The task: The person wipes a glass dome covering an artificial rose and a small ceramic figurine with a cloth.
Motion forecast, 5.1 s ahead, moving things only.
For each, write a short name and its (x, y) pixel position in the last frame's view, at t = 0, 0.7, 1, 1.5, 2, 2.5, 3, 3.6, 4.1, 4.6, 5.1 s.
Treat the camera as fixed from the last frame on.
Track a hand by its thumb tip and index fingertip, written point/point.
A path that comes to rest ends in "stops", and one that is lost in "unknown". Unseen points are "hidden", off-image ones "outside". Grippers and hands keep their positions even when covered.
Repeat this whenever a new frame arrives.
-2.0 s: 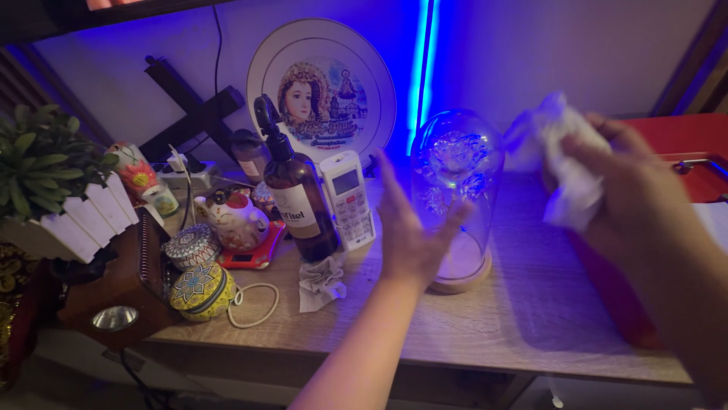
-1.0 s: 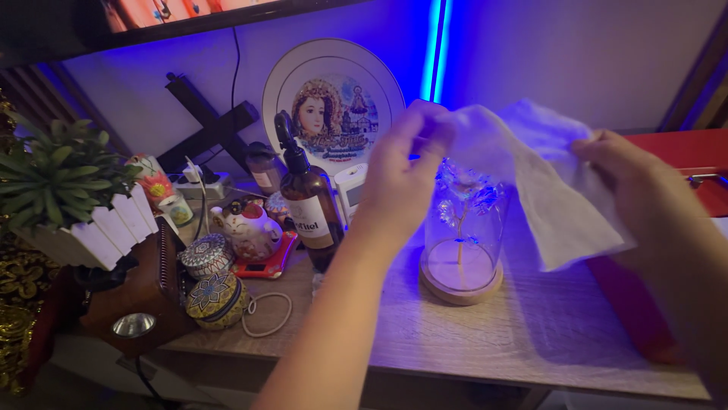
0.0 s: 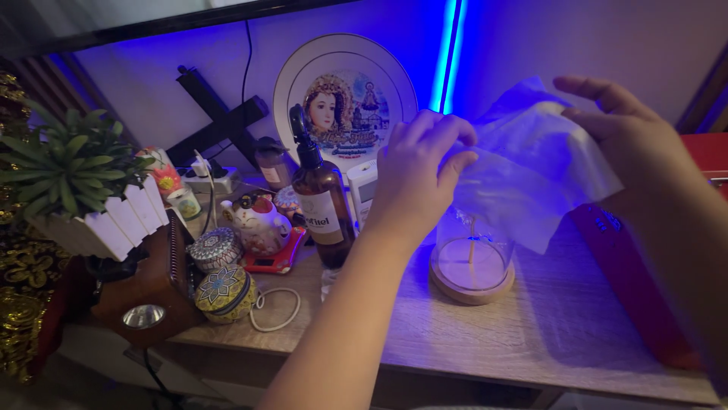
white wiping cloth: (529, 165) (492, 162) (472, 160) (459, 169) (514, 207) (500, 237) (483, 135) (513, 272) (508, 140) (507, 281) (498, 165)
glass dome with artificial rose: (473, 219) (473, 219) (473, 219) (463, 219) (471, 212) (472, 210) (478, 224) (488, 228) (487, 226) (480, 226) (470, 230)
left hand: (478, 154)/(473, 138) (377, 161)/(374, 138) (401, 145)/(397, 128) (454, 188)/(439, 159) (442, 185)/(427, 174) (443, 183)/(428, 175) (431, 182)/(436, 173) (428, 172)/(417, 150) (487, 134)/(439, 128) (471, 143)/(440, 134) (474, 167)/(442, 139)
right hand: (566, 108)/(556, 81) (551, 175)/(548, 155) (469, 136)/(463, 105) (496, 123)/(468, 124) (506, 191)/(492, 180) (508, 191)/(493, 178) (503, 116)/(468, 132) (517, 236)/(499, 229) (529, 126)/(502, 133) (498, 229)/(491, 207) (529, 162)/(507, 165)

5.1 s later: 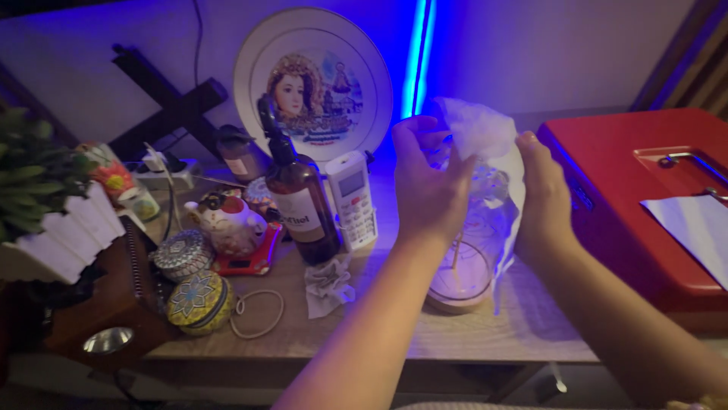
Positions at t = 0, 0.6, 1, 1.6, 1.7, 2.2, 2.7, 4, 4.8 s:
white wiping cloth: (491, 148) (508, 245) (487, 150) (500, 256) (512, 165) (507, 262) (520, 142) (527, 168) (507, 177)
left hand: (475, 153)/(435, 123) (460, 135)/(427, 125) (461, 139)/(428, 122) (460, 130)/(428, 125) (460, 128)/(428, 120) (459, 132)/(441, 119) (471, 116)/(455, 91) (495, 114)/(453, 92) (453, 98)/(432, 76)
right hand: (526, 143)/(500, 147) (504, 188)/(475, 181) (517, 128)/(486, 136) (503, 185)/(481, 171) (519, 146)/(484, 144) (485, 204)/(471, 191) (544, 133)/(509, 134) (500, 132)/(478, 125) (467, 137)/(466, 141)

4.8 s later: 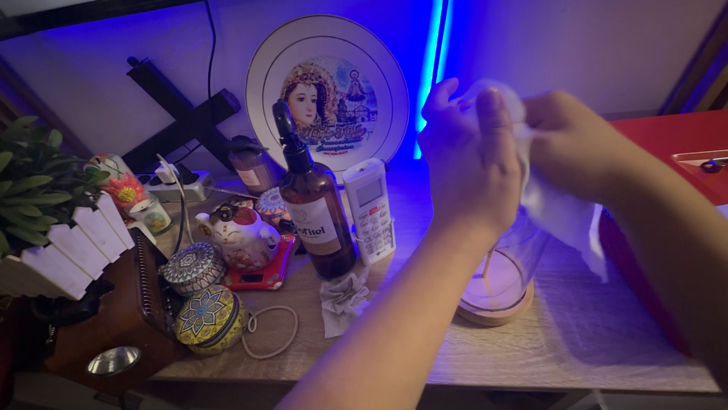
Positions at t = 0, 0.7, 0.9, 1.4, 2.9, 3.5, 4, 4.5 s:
white wiping cloth: (546, 188) (549, 286) (577, 200) (543, 146) (545, 288) (567, 179) (533, 294) (569, 164)
left hand: (499, 101)/(469, 79) (548, 129)/(486, 65) (558, 121)/(492, 50) (501, 111)/(452, 99) (494, 123)/(446, 108) (495, 120)/(443, 103) (490, 121)/(460, 97) (498, 122)/(468, 97)
right hand: (502, 144)/(498, 149) (564, 199)/(529, 193) (602, 158)/(545, 152) (527, 130)/(509, 113) (531, 215)/(514, 205) (540, 138)/(511, 134) (550, 221)/(518, 216) (548, 154)/(523, 135)

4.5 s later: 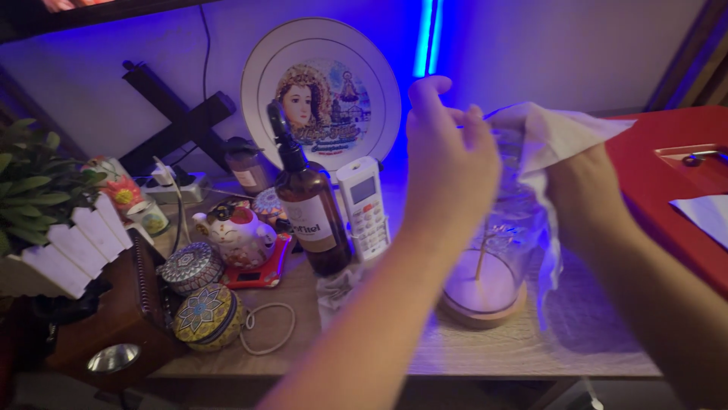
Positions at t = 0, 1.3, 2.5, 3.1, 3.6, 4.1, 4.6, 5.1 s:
white wiping cloth: (546, 154) (516, 135) (527, 146) (554, 180) (547, 237) (541, 168) (536, 251) (525, 147)
left hand: (479, 114)/(450, 91) (468, 118)/(440, 94) (467, 98)/(453, 79) (471, 124)/(449, 107) (473, 125)/(446, 109) (473, 127)/(449, 114) (473, 129)/(447, 118) (475, 128)/(443, 119)
right hand: (526, 145)/(503, 127) (489, 123)/(471, 113) (506, 138)/(489, 119) (530, 131)/(510, 124) (537, 170)/(536, 152) (533, 142)/(511, 136) (524, 192)/(501, 183) (519, 146)/(502, 134)

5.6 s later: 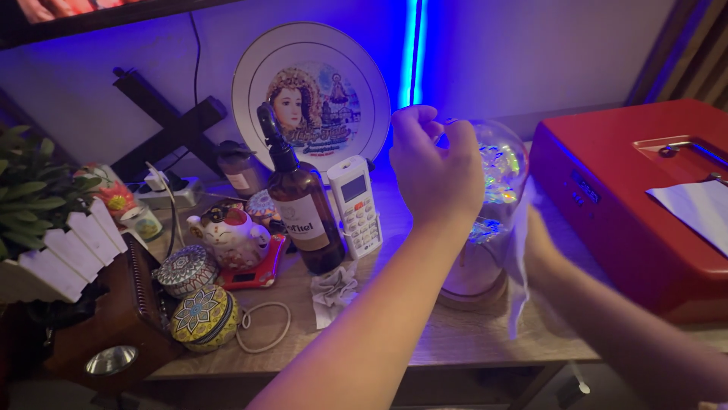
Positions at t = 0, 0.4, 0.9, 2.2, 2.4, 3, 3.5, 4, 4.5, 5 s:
white wiping cloth: (519, 256) (510, 135) (513, 259) (514, 244) (525, 177) (502, 166) (496, 174) (506, 165) (514, 172) (493, 174)
glass dome with artificial rose: (485, 211) (487, 208) (476, 210) (476, 207) (474, 206) (466, 211) (472, 205) (467, 208) (475, 211) (466, 213)
left hand: (455, 121)/(427, 113) (465, 115)/(435, 107) (451, 121)/(424, 112) (449, 114)/(415, 105) (436, 116)/(418, 108) (412, 113)/(403, 116) (423, 118)/(406, 115) (418, 124)/(407, 115) stops
right hand: (505, 193)/(478, 188) (505, 124)/(486, 123) (491, 212)/(489, 202) (491, 169)/(479, 161) (490, 148)/(479, 143) (476, 176)/(505, 139) (449, 134)/(453, 131) (467, 174)/(481, 140) (481, 151)/(468, 129) (464, 170)/(482, 133)

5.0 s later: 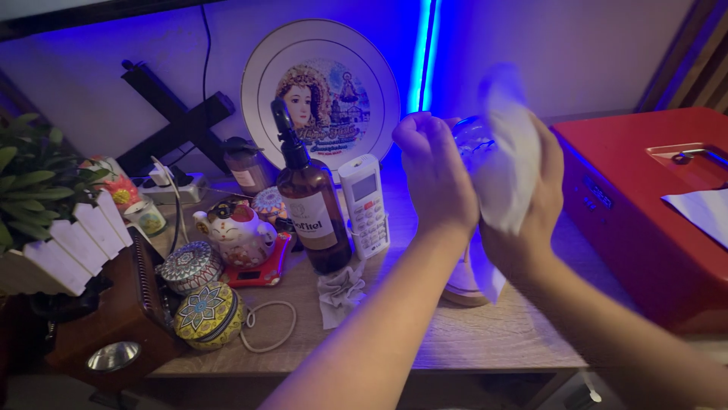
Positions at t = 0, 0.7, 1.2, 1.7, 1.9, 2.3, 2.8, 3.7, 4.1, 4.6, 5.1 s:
white wiping cloth: (507, 171) (508, 159) (533, 184) (517, 153) (487, 143) (535, 204) (521, 155) (526, 263) (558, 208) (551, 151) (562, 128)
glass dome with artificial rose: (480, 211) (487, 209) (483, 206) (487, 209) (485, 210) (490, 208) (489, 210) (468, 216) (481, 195) (489, 128) (496, 122)
left hand: (431, 121)/(423, 114) (437, 119)/(435, 117) (432, 121)/(435, 120) (435, 120)/(437, 123) (431, 122)/(434, 119) (434, 125)/(439, 122) (439, 121)/(439, 119) (494, 157)/(434, 103) (522, 153)/(450, 90) (534, 82)/(459, 37) (522, 85)/(489, 52)
right hand: (478, 167)/(497, 130) (479, 130)/(472, 122) (475, 186)/(529, 140) (497, 118)/(488, 115) (475, 141)/(479, 114) (484, 212)/(493, 204) (520, 113)/(500, 117) (519, 253)/(513, 237) (557, 182)/(542, 174) (538, 117)/(530, 113) (528, 129)/(511, 93)

